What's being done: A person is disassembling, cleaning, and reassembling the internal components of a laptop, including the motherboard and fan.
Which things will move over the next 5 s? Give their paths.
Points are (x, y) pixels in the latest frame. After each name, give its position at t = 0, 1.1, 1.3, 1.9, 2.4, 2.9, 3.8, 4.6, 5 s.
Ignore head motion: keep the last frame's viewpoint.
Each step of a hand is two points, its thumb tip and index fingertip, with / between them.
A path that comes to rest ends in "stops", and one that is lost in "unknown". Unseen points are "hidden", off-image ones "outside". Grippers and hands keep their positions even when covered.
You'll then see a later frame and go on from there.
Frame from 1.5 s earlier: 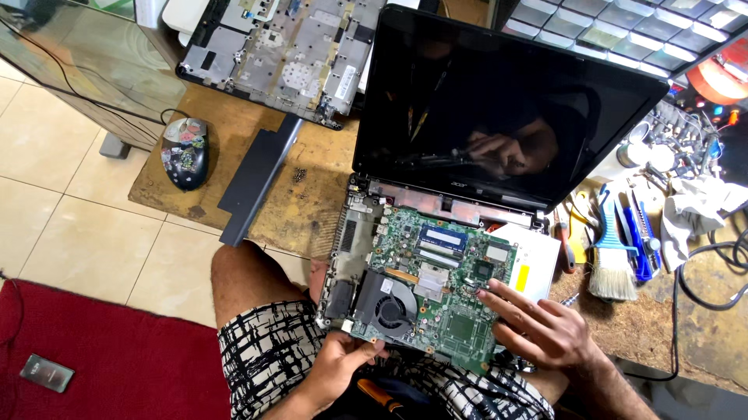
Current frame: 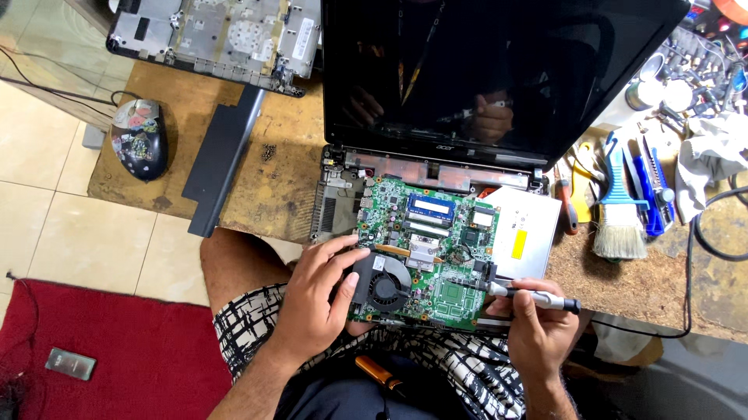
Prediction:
silver precision screwdriver: (526, 295) (525, 290) (520, 292) (495, 291) (440, 286) hidden hidden (454, 265) (478, 256)
left hand: (355, 274)/(365, 250) (353, 274)/(366, 249) (352, 275)/(366, 251) (350, 276)/(367, 252) (353, 276)/(368, 252) (354, 275)/(369, 251) (419, 283)/(415, 271) (419, 275)/(415, 276) (418, 275)/(414, 274)
right hand: (521, 296)/(514, 287) (523, 293)/(522, 286) (503, 293)/(510, 286) (479, 292)/(489, 286) (431, 298)/(456, 292) (443, 299)/(414, 289) (471, 297)/(419, 281) (469, 271)/(456, 263) (483, 257)/(476, 248)

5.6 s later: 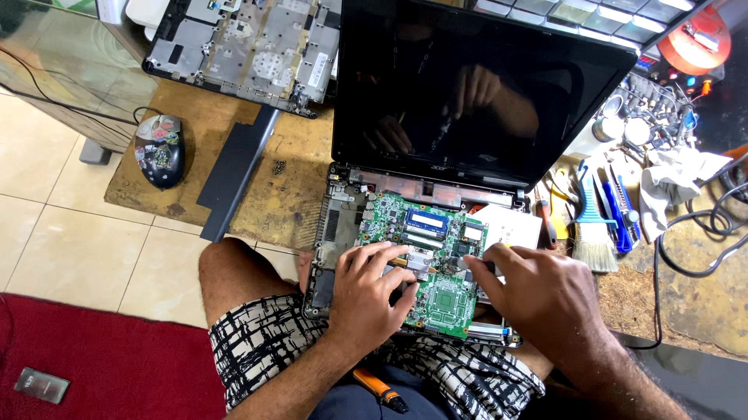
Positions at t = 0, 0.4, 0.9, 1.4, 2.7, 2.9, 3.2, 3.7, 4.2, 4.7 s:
silver precision screwdriver: (473, 266) hidden hidden hidden (436, 250) (432, 248) (429, 250) hidden hidden hidden
left hand: (415, 283)/(410, 281) (417, 288)/(414, 269) (405, 331)/(395, 260) (403, 324)/(395, 256) (403, 321)/(397, 259) (403, 323)/(396, 259) (402, 323)/(396, 257) (404, 321)/(396, 256) (403, 324)/(398, 258) (401, 329)/(399, 261)
right hand: (468, 264)/(496, 274) (472, 275)/(459, 262) (462, 266)/(444, 254) (487, 277)/(445, 261) (441, 253)/(436, 240) (435, 250)/(430, 240) (435, 252)/(433, 246) (444, 262)/(432, 256) (443, 262)/(414, 244) (411, 278)/(420, 244)

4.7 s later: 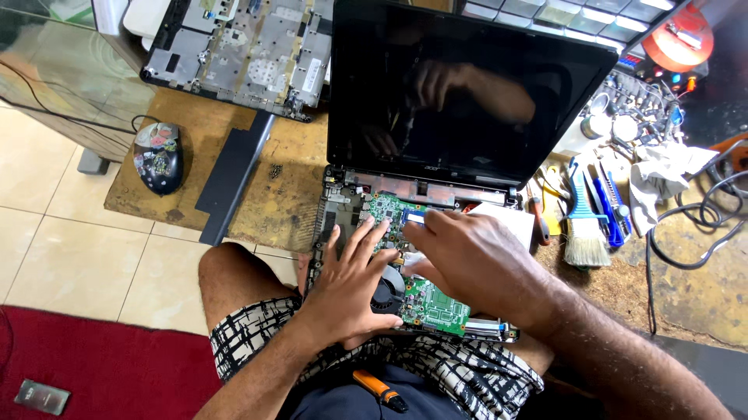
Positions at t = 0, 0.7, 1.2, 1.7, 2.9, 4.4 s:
right hand: (407, 275)/(415, 241) (423, 257)/(410, 240) (434, 259)/(426, 256) (436, 313)/(437, 307) (426, 354)/(416, 340) (416, 342)/(419, 315)

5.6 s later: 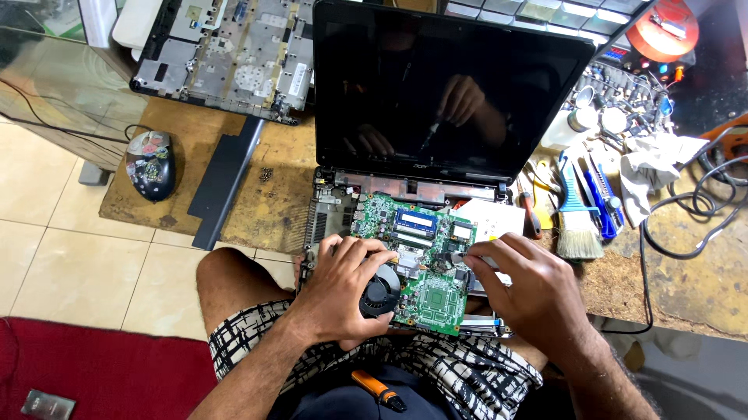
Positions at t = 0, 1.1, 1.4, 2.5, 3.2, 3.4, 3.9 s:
black cooling fan with copper heatsink: (378, 292) (376, 294) (375, 292) (367, 303) (368, 316) stops
silver precision screwdriver: (479, 260) (451, 252) (444, 250) (500, 238) (506, 229) (494, 254) (494, 254)
left hand: (393, 317)/(394, 256) (389, 316)/(395, 258) (392, 313)/(394, 254) (361, 338)/(375, 333) (363, 283)/(354, 241) (365, 278)/(356, 237) (351, 252)/(345, 214)
right hand: (472, 262)/(470, 257) (462, 262)/(445, 248) (469, 256)/(451, 251) (501, 260)/(506, 271) (494, 218)/(493, 211) (491, 238)/(498, 230) (562, 201)/(591, 184)

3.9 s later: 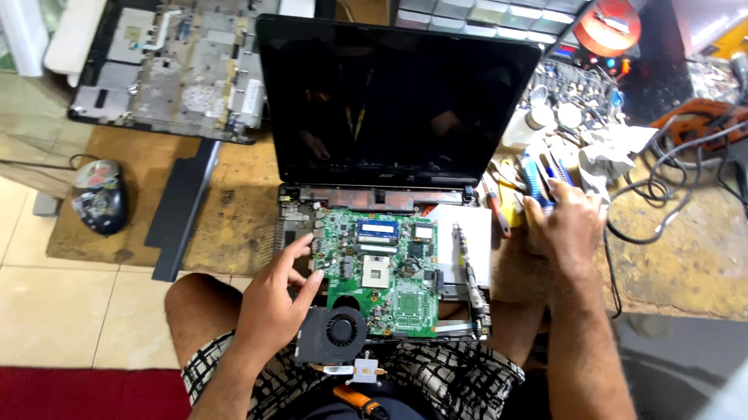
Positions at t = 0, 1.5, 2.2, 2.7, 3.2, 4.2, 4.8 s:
black cooling fan with copper heatsink: (334, 335) (334, 335) (334, 335) (334, 335) (334, 335) (334, 335) (359, 359)
blue-handled paintbrush: (536, 192) (341, 263) (409, 317) (458, 246) (454, 224) (565, 173) (535, 204)
left hand: (319, 273)/(310, 234) (317, 267)/(312, 236) (318, 263)/(318, 245) (315, 266)/(320, 251) (316, 265)/(321, 248) (318, 265)/(321, 246) (352, 406)/(365, 390)
right hand: (525, 200)/(551, 182) (338, 273)/(324, 273) (393, 319)/(389, 316) (442, 245)/(440, 244) (437, 218)/(436, 216) (554, 166)/(579, 147) (455, 300)/(440, 297)

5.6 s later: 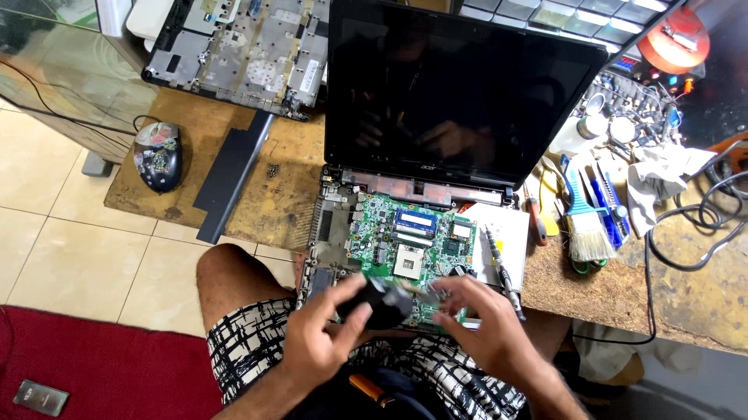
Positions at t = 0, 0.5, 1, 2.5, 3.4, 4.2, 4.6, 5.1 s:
silver precision screwdriver: (504, 274) (504, 274) (504, 274) (504, 274) (504, 274) (498, 261) (498, 251) (480, 271)
left hand: (362, 312)/(357, 284) (353, 292)/(340, 253) (372, 323)/(341, 250) (366, 316)/(346, 255) (406, 309)/(395, 263) (402, 301)/(406, 262) (404, 299)/(406, 260) (403, 298)/(415, 260)
right hand: (436, 318)/(432, 288) (424, 276)/(417, 252) (422, 275)/(413, 252) (421, 275)/(411, 255) (422, 276)/(411, 256) (498, 275)/(503, 267) (516, 264)/(509, 255) (476, 275)/(481, 267)

